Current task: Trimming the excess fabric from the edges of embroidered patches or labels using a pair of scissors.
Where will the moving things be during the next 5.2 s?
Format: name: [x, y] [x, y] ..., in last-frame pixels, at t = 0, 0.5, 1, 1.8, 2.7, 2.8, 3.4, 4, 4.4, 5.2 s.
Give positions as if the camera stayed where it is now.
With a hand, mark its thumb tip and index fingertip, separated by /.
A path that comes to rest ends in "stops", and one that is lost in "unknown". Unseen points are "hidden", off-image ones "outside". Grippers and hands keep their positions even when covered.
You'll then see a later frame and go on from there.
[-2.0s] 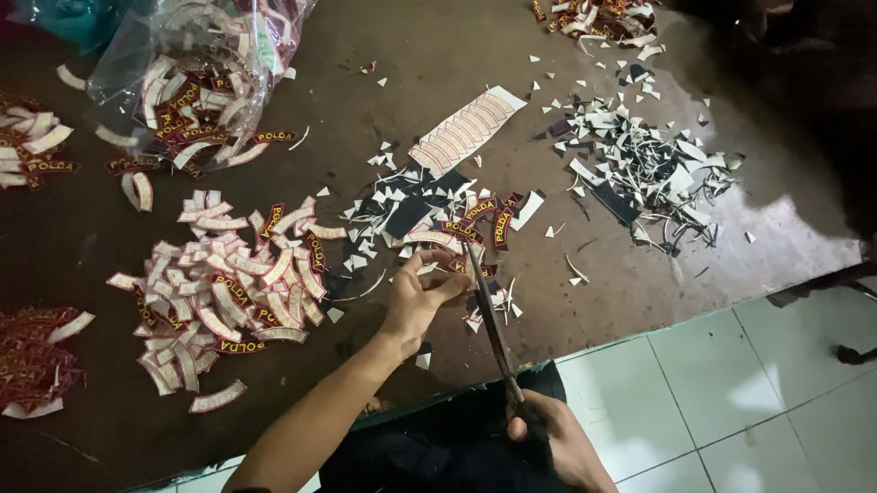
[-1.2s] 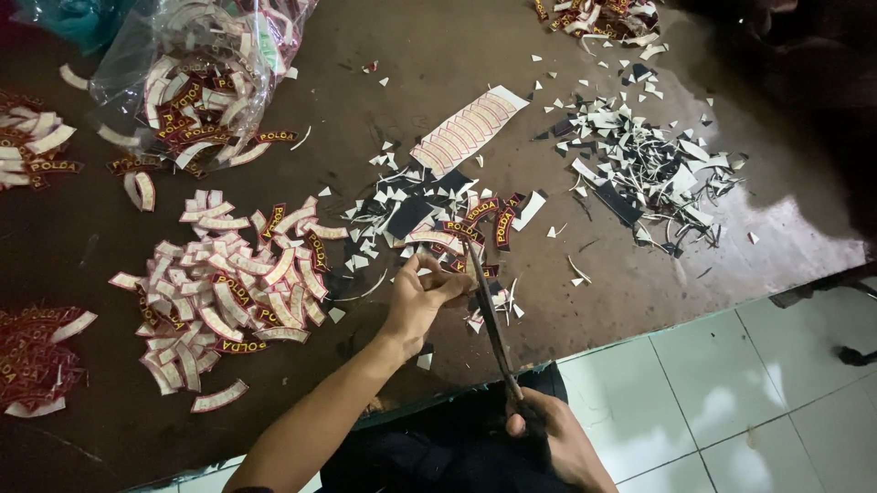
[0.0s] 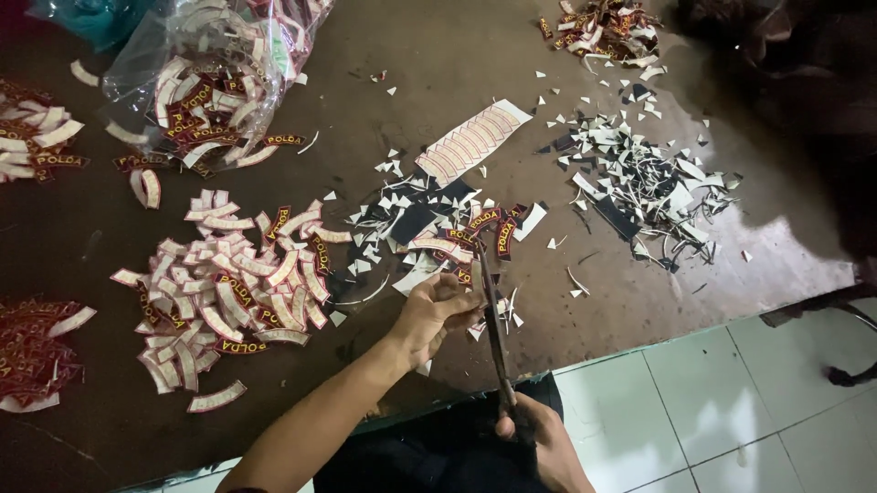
large metal scissors: [502, 370] [503, 369] [505, 370] [502, 368] [501, 362] [501, 362] [512, 362] [534, 367] [550, 385] [539, 385]
curved embroidered patch: [477, 301] [480, 300] [486, 307] [484, 311] [489, 314] [489, 312] [480, 303] hidden hidden hidden
curved embroidered patch: hidden hidden hidden hidden hidden hidden hidden [494, 313] [491, 309] [469, 344]
left hand: [473, 298]/[456, 284] [476, 304]/[468, 288] [485, 304]/[489, 308] [478, 298]/[483, 295] [480, 304]/[487, 306] [480, 305]/[487, 305] [474, 291]/[480, 295] [401, 293]/[398, 263] [474, 312]/[467, 306] [473, 355]/[455, 340]
right hand: [494, 413]/[507, 431] [494, 415]/[506, 429] [503, 418]/[510, 428] [517, 424]/[508, 432] [496, 411]/[504, 426] [496, 410]/[505, 424] [502, 397]/[508, 421] [523, 407]/[522, 426] [536, 431]/[529, 435] [524, 429]/[526, 436]

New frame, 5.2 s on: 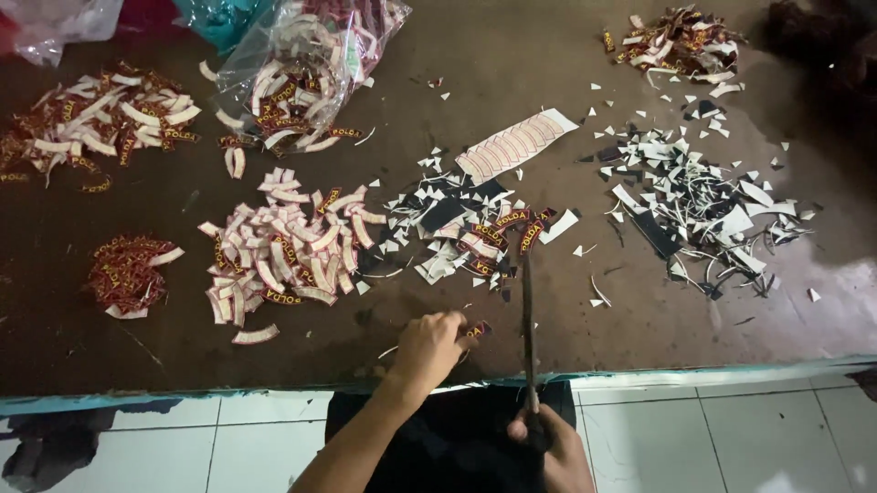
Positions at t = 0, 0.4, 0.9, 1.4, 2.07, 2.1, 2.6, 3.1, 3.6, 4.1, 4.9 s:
large metal scissors: [530, 381] [524, 377] [511, 393] [510, 372] [559, 307] [556, 311] [534, 431] [542, 442] [492, 446] [486, 442] [503, 430]
curved embroidered patch: [473, 333] [459, 326] [454, 321] [402, 313] [466, 378] [471, 374] [401, 344] [414, 355] [425, 376] [420, 380] [417, 357]
left hand: [476, 345]/[462, 328] [445, 302]/[443, 289] [435, 321]/[441, 324] [431, 329]/[437, 313] [461, 383]/[463, 356] [461, 380]/[463, 346] [411, 339]/[418, 326] [421, 363]/[434, 352] [437, 373]/[444, 365] [433, 371]/[440, 377] [422, 350]/[429, 333]
right hand: [505, 417]/[511, 428] [502, 422]/[509, 436] [488, 437]/[497, 450] [488, 426]/[497, 435] [489, 380]/[494, 381] [493, 382]/[493, 383] [517, 471]/[518, 455] outside outside/[506, 480] outside outside

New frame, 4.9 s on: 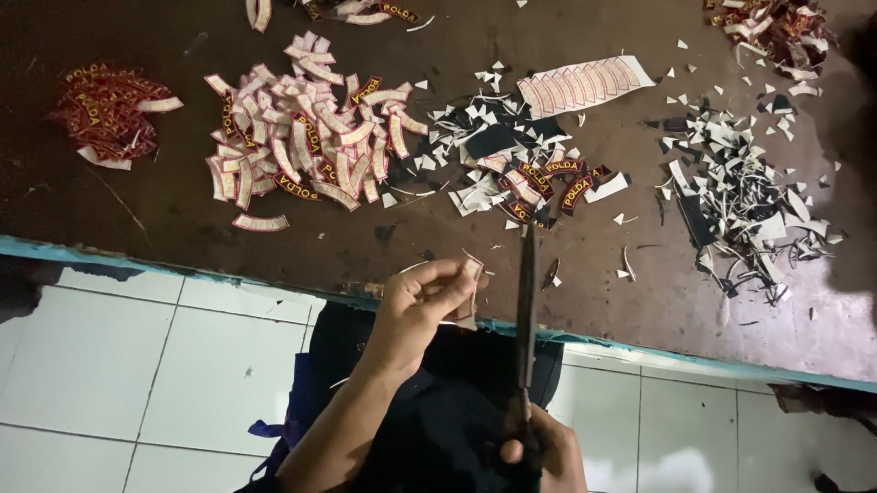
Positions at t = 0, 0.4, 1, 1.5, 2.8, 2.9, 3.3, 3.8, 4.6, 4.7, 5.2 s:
large metal scissors: [523, 377] [508, 389] [496, 384] [493, 383] [501, 371] [511, 369] [504, 383] [492, 379] [495, 372] [495, 372] [496, 364]
curved embroidered patch: [469, 288] [449, 262] [452, 269] [453, 274] [455, 273] [451, 275] [439, 264] [472, 267] [477, 262] [477, 263] [483, 276]
left hand: [474, 281]/[481, 265] [442, 264]/[430, 257] [462, 293]/[447, 250] [469, 292]/[470, 305] [472, 290]/[481, 292] [471, 290]/[480, 286] [454, 286]/[457, 269] [462, 298]/[460, 284] [466, 295]/[449, 278] [468, 295]/[446, 284] [475, 303]/[449, 291]
right hand: [508, 435]/[514, 446] [501, 451]/[501, 409] [489, 444]/[486, 456] [487, 444]/[475, 447] [485, 434]/[482, 439] [491, 428]/[495, 436] [490, 439]/[480, 414] [492, 443]/[478, 450] [481, 434]/[496, 441] [487, 428]/[485, 442] [479, 423]/[488, 425]

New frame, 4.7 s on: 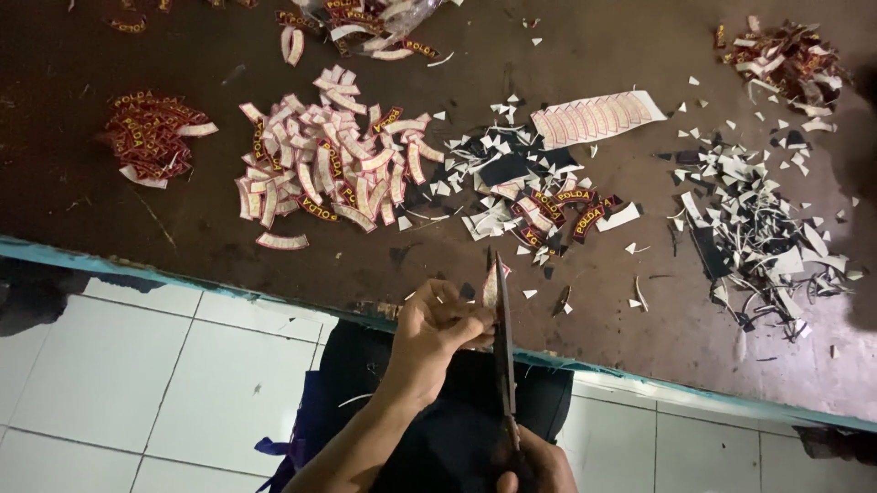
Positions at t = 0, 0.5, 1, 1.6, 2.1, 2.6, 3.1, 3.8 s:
large metal scissors: [508, 397] [509, 389] [515, 395] [517, 395] [517, 393] [522, 394] [545, 388] [544, 375]
curved embroidered patch: [493, 288] [499, 301] [504, 312] [506, 318] [511, 325] [518, 332] [511, 329] hidden
left hand: [484, 318]/[462, 307] [490, 327]/[464, 315] [501, 332]/[508, 327] [502, 333]/[514, 331] [510, 342]/[524, 342] [516, 344]/[525, 356] [505, 346]/[515, 354] [496, 234]/[496, 211]
right hand: [500, 454]/[497, 470] [492, 448]/[500, 452] [513, 462]/[506, 462] [498, 458]/[508, 455] [501, 457]/[507, 450] [486, 439]/[506, 448] [513, 426]/[516, 435] [511, 437]/[524, 409]

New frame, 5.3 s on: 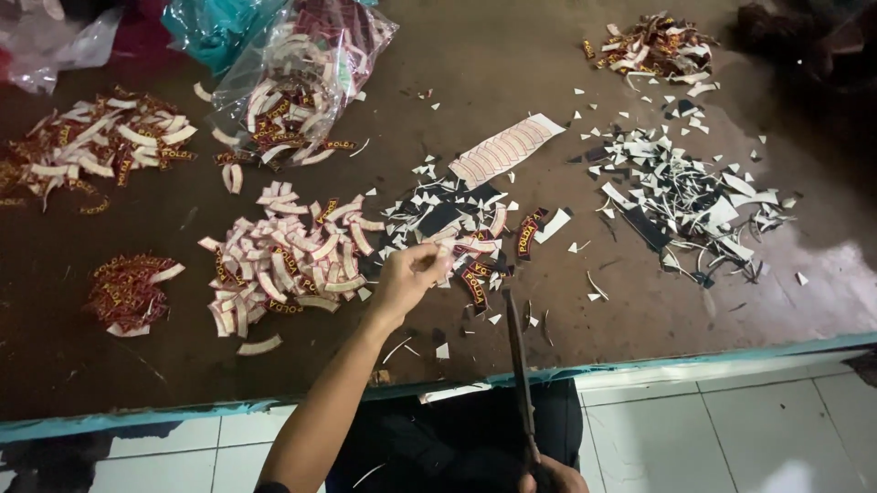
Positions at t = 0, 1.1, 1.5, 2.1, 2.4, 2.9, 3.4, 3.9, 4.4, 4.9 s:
large metal scissors: [526, 418] [502, 408] [505, 409] [528, 407] [511, 424] [495, 418] stops
curved embroidered patch: [447, 256] [447, 351] [448, 352] [444, 323] [415, 309] [434, 330] [436, 330] [431, 329] [440, 324] [441, 332]
left hand: [451, 264]/[454, 258] [462, 336]/[472, 336] [462, 335]/[470, 337] [449, 333]/[451, 297] [425, 315]/[417, 303] [449, 337]/[433, 312] [452, 337]/[431, 320] [447, 335]/[429, 315] [456, 343]/[455, 330] [459, 350]/[459, 336]
right hand: [518, 466]/[519, 454] [507, 480]/[515, 486] [505, 480]/[518, 486] [537, 474]/[527, 478] [510, 478]/[509, 490] [502, 487]/outside [498, 486]/[512, 492] [493, 482]/[522, 488] [504, 487]/[517, 492] [493, 485]/[516, 490]

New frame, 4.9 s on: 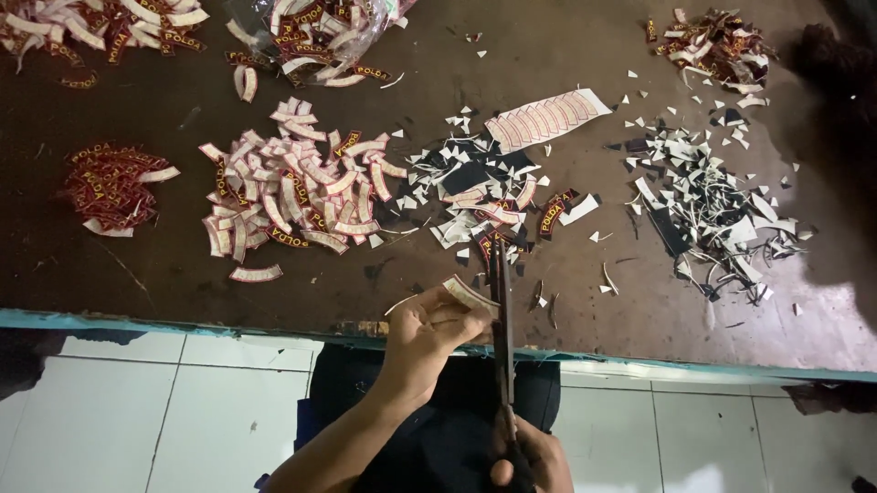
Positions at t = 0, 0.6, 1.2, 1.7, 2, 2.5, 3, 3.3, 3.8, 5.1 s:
curved embroidered patch: [470, 296] [452, 276] [468, 284] [467, 283] [474, 290] [476, 295] [482, 303] [480, 304] [480, 321] [484, 322]
left hand: [487, 318]/[487, 304] [453, 296]/[465, 290] [464, 312]/[441, 292] [465, 307]/[437, 293] [472, 316]/[438, 304] [473, 319]/[435, 304] [481, 328]/[444, 313] [476, 329]/[443, 315] [477, 322]/[481, 326] [469, 304]/[480, 321]
right hand: [495, 455]/[507, 460] [501, 459]/[488, 464] [499, 458]/[492, 467] [489, 450]/[493, 459] [493, 455]/[491, 459] [488, 451]/[497, 449] [487, 446]/[494, 444] [478, 442]/[500, 445] [489, 451]/[489, 449] [490, 430]/[505, 441]

